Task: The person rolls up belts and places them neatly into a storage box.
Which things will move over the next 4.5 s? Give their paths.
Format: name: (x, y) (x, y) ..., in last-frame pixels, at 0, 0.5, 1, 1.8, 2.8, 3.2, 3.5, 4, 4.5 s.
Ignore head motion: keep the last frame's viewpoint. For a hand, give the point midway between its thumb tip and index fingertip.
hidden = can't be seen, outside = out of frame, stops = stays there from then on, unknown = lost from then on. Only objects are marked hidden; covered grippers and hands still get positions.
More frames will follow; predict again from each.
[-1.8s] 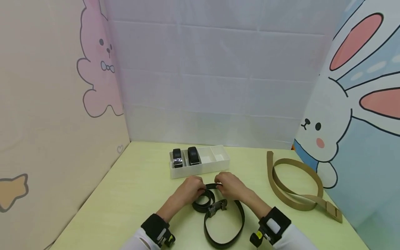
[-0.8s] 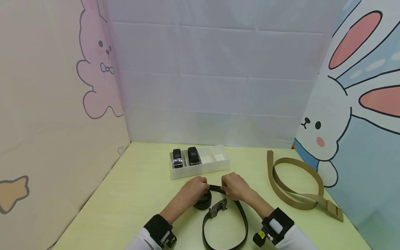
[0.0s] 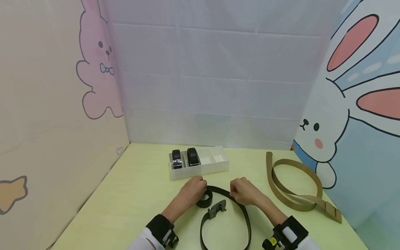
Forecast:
black belt with dark metal buckle: (209, 203) (209, 204) (210, 204) (213, 206) (218, 217) (217, 218) (217, 218) (216, 217) (214, 216)
left hand: (204, 188) (204, 188) (207, 188) (206, 207) (194, 187) (212, 189) (201, 205) (195, 201) (208, 188)
right hand: (230, 196) (229, 202) (212, 190) (216, 190) (225, 202) (222, 203) (222, 204) (221, 203) (219, 202)

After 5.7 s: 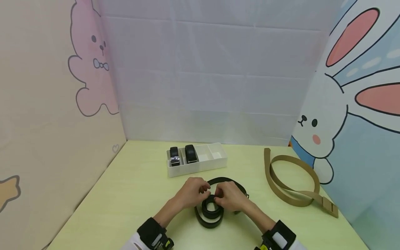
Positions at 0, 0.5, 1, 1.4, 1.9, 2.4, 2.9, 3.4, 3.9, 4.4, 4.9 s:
left hand: (209, 192) (212, 199) (210, 200) (204, 196) (198, 191) (201, 192) (201, 192) (200, 192) (202, 191) (207, 191) (210, 188)
right hand: (214, 198) (215, 196) (222, 181) (229, 186) (235, 203) (217, 191) (210, 185) (217, 187) (217, 197) (216, 195) (215, 189)

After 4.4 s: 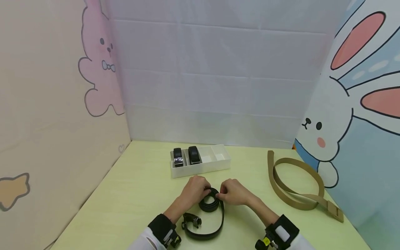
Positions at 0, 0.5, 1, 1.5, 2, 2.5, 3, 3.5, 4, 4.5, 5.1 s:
black belt with dark metal buckle: (209, 208) (212, 207) (212, 206) (218, 206) (219, 207) (215, 216) (210, 214) (211, 213) (213, 213) (207, 214) (207, 212)
left hand: (209, 192) (213, 189) (210, 195) (201, 212) (195, 207) (195, 187) (213, 187) (197, 207) (194, 207) (201, 198) (207, 200)
right hand: (218, 196) (218, 191) (220, 192) (227, 193) (230, 194) (224, 205) (219, 206) (219, 206) (224, 205) (215, 207) (215, 205)

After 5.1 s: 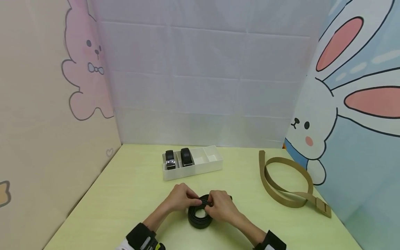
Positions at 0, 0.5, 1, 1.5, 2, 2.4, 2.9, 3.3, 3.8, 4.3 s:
black belt with dark metal buckle: (200, 215) (200, 214) (201, 213) (202, 213) (202, 211) (201, 211) (201, 210) (206, 208) stops
left hand: (201, 202) (200, 205) (199, 205) (198, 204) (199, 201) (199, 201) (202, 200) (208, 214) (210, 213) (206, 209)
right hand: (208, 207) (208, 206) (212, 197) (210, 199) (211, 203) (209, 204) (209, 206) (208, 206) (211, 205) (212, 201)

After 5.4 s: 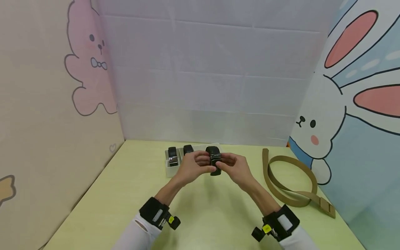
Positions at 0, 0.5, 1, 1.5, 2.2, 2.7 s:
black belt with dark metal buckle: (214, 160) (208, 144) (204, 144) (204, 151) (204, 154) (202, 151)
left hand: (212, 161) (206, 143) (203, 146) (203, 151) (201, 160) (206, 160)
right hand: (217, 159) (211, 145) (206, 146) (204, 152) (204, 156) (222, 167)

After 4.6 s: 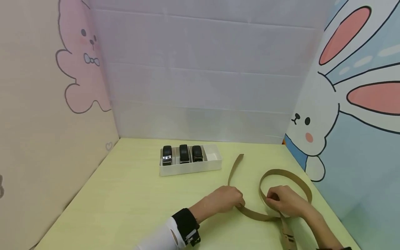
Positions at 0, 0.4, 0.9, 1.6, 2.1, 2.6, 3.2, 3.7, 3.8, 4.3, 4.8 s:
tan canvas belt: (274, 201) (254, 204) (240, 207) (225, 225) (231, 222) (231, 224) (229, 212) (229, 211) (228, 210) (219, 205) (226, 213)
left hand: (239, 208) (209, 206) (193, 208) (193, 212) (202, 217) (199, 216) (196, 207) (165, 189) (168, 190) (196, 187) (199, 185)
right hand: (265, 202) (246, 199) (240, 205) (245, 179) (236, 174) (235, 228) (239, 211) (236, 208) (233, 207) (219, 205) (212, 196)

